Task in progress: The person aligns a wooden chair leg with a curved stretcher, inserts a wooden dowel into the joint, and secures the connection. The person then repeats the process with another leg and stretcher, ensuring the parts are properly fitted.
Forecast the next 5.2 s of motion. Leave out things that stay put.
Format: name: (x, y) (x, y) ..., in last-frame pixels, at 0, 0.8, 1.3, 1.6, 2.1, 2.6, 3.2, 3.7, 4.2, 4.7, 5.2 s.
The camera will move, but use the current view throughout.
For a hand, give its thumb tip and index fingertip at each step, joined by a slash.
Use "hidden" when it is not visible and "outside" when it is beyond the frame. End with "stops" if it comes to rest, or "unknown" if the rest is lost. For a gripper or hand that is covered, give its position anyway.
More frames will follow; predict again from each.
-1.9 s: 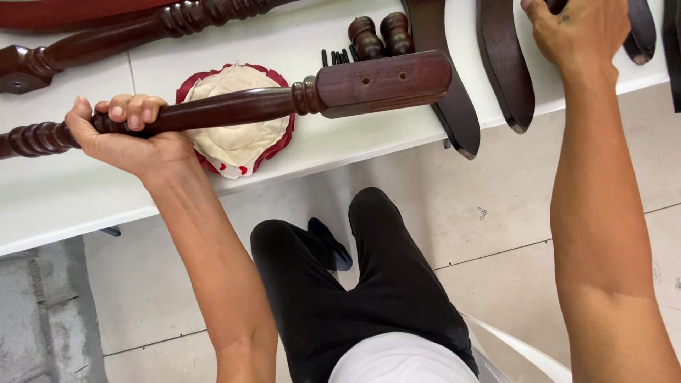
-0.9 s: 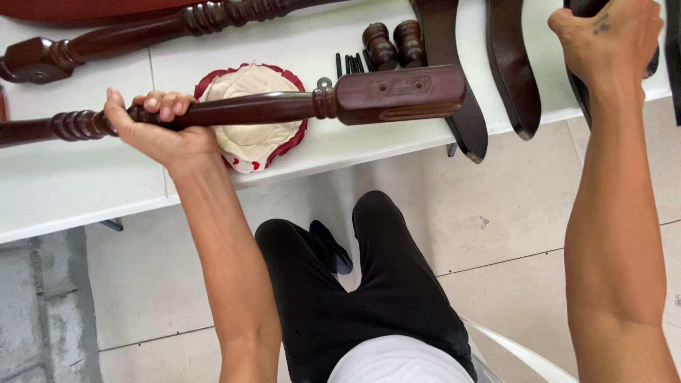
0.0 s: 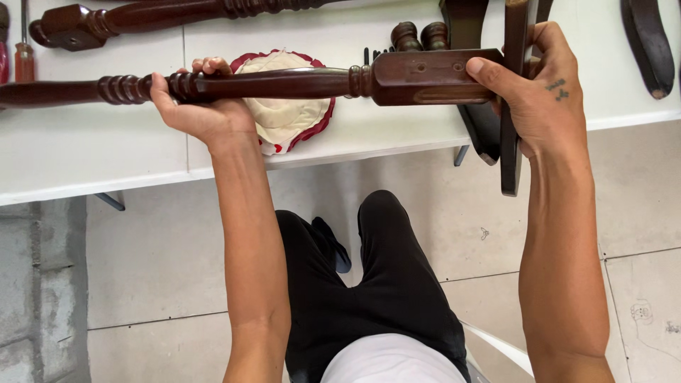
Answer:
turned wooden post with drilled block end: (213, 87) (220, 71) (225, 68) (222, 65) (220, 60) (221, 60) (230, 47) (215, 45) (221, 46) stops
curved dark wooden foot: (514, 85) (525, 93) (516, 83) (511, 77) (531, 69) (561, 43) (525, 50) (544, 67) (541, 68) (531, 66) (510, 66)
left hand: (153, 79)/(181, 79) (207, 57)/(222, 63) (302, 72)/(275, 41) (348, 74)/(325, 42) (343, 63)/(323, 38) (349, 63)/(326, 36) (348, 28)/(349, 15) (331, 22)/(330, 10) (334, 24)/(332, 12) (335, 25)/(338, 19) (337, 27)/(339, 17)
right hand: (472, 60)/(504, 42) (498, 44)/(523, 39) (485, 45)/(507, 33) (474, 43)/(500, 32) (513, 32)/outside (563, 65)/(583, 15) (504, 80)/(550, 19) (516, 90)/(565, 47) (514, 91)/(559, 45) (503, 92)/(546, 46) (488, 94)/(528, 43)

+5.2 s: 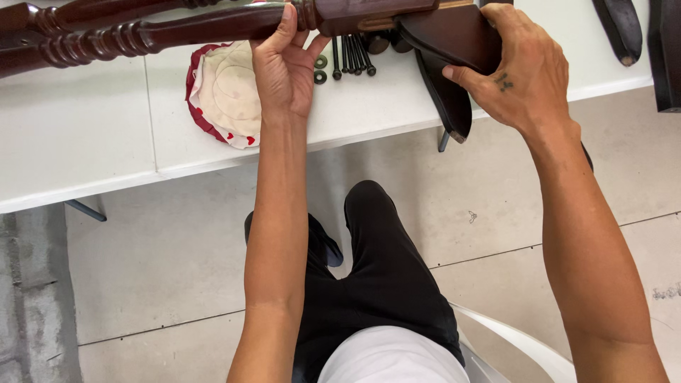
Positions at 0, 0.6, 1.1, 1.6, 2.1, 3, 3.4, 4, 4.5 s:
turned wooden post with drilled block end: (167, 35) (164, 39) (161, 42) (161, 41) (157, 40) (158, 37) (150, 38) (151, 35) (158, 35)
curved dark wooden foot: (470, 46) (460, 45) (459, 50) (449, 49) (428, 50) (416, 55) (412, 53) (406, 51) (405, 54)
left hand: (289, 13)/(292, 3) (279, 10)/outside (296, 13)/(295, 7) (295, 11)/(297, 3) (292, 13)/outside (289, 14)/(289, 5) (288, 11)/(301, 8) (286, 13)/(303, 14) (289, 10)/(307, 11)
right hand: (451, 76)/(485, 21) (443, 77)/(476, 18) (438, 78)/(468, 20) (425, 80)/(458, 11) (408, 83)/(442, 13) (398, 83)/(429, 16) (398, 83)/(428, 15) (393, 85)/(425, 16) (393, 85)/(427, 10)

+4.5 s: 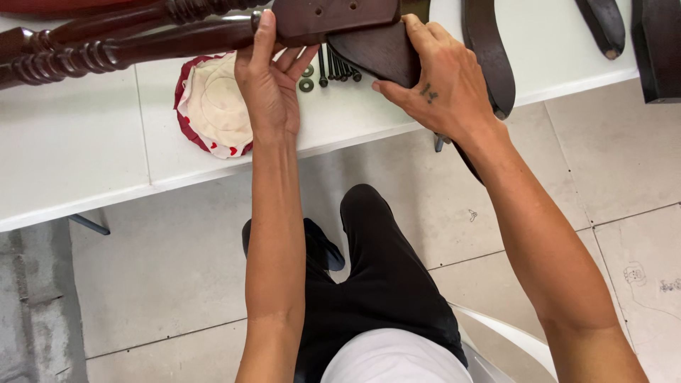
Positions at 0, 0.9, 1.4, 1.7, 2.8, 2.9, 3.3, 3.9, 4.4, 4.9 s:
turned wooden post with drilled block end: (138, 50) (82, 33) (91, 42) (88, 60) (127, 98) (129, 99) (136, 95) (147, 94) (149, 99) (162, 100)
curved dark wooden foot: (389, 57) (427, 22) outside outside outside outside outside outside (398, 5) (396, 13)
left hand: (269, 19)/(288, 19) outside outside (207, 15)/(246, 0) (263, 64)/(269, 48) (267, 67)/(273, 51) (280, 53)/(286, 43) (290, 55)/(295, 44) (286, 73)/(288, 54) (274, 85)/(278, 66)

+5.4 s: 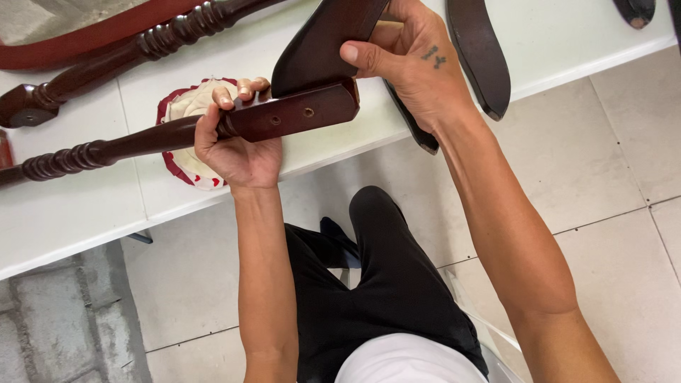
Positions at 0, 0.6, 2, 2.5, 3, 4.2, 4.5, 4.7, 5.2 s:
turned wooden post with drilled block end: (133, 146) (114, 147) (116, 146) (108, 149) (114, 149) (109, 123) (117, 121) stops
curved dark wooden foot: (634, 11) (634, 11) (634, 11) (634, 11) (587, 37) (447, 58) (442, 62) (437, 63) (419, 70)
left hand: (211, 109)/(225, 111) (211, 114)/(219, 111) (227, 110)/(230, 101) (233, 113)/(236, 103) (235, 105)/(236, 94) (214, 59)/(222, 40) (217, 57)/(224, 41) stops
right hand: (340, 54)/(348, 17) (345, 73)/(347, 63) outside outside outside (497, 71)/(455, 10) (480, 70)/(452, 13) (472, 72)/(449, 14) (451, 78)/(435, 17)

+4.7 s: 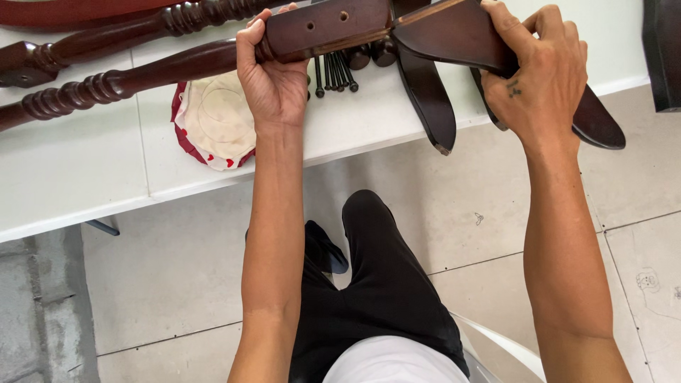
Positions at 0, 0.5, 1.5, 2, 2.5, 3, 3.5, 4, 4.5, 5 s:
turned wooden post with drilled block end: (147, 77) (144, 78) (137, 78) (139, 80) (137, 83) (131, 76) (131, 85) (134, 86) (124, 88) (126, 90)
curved dark wooden foot: hidden hidden hidden outside outside outside (349, 2) (347, 14) stops
curved dark wooden foot: (487, 49) (471, 52) (441, 62) (416, 70) (399, 74) (393, 76) (399, 86) (392, 95) (390, 103) (393, 105)
left hand: (257, 28)/(265, 13) (260, 28)/(264, 14) (261, 27)/(265, 16) (265, 25)/(270, 11) (265, 28)/(271, 12) (260, 27)/(267, 11) (253, 32)/(267, 27) (255, 41)/(268, 33) (242, 45)/(254, 38) (245, 49)/(255, 41)
right hand: (497, 72)/(488, 12) (478, 75)/(476, 12) (434, 95)/(451, 33) (417, 104)/(431, 38) (401, 108)/(414, 40) (396, 106)/(409, 37) (391, 120)/(414, 54) (389, 123)/(402, 62) (371, 142)/(388, 55) (373, 133)/(379, 56)

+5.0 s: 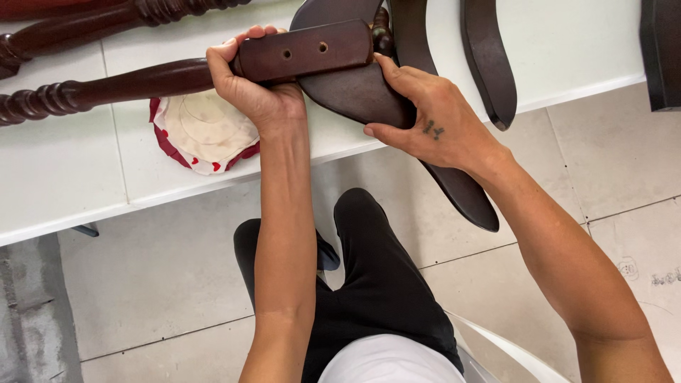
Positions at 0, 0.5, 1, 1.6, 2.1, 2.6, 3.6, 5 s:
turned wooden post with drilled block end: (103, 91) (102, 92) (106, 90) (101, 82) (106, 82) (104, 80) (102, 80) (116, 80)
curved dark wooden foot: (338, 11) (333, 12) (344, 9) outside outside outside outside outside
curved dark wooden foot: (388, 106) (381, 105) (398, 129) (353, 77) (358, 75) (362, 75) (377, 92) (411, 123)
left hand: (231, 46)/(241, 37) (230, 46)/(240, 37) (230, 47)/(243, 40) (230, 33)/(251, 22) (244, 37)/(256, 28) (248, 49)/(267, 26) (272, 51)/(268, 28) (257, 54)/(264, 31)
right hand: (367, 133)/(372, 52) (366, 132)/(370, 51) (347, 101)/(381, 29) (331, 101)/(372, 6) (338, 98)/(380, 11) (339, 100)/(385, 12) (360, 118)/(393, 89) (391, 46)/(391, 10)

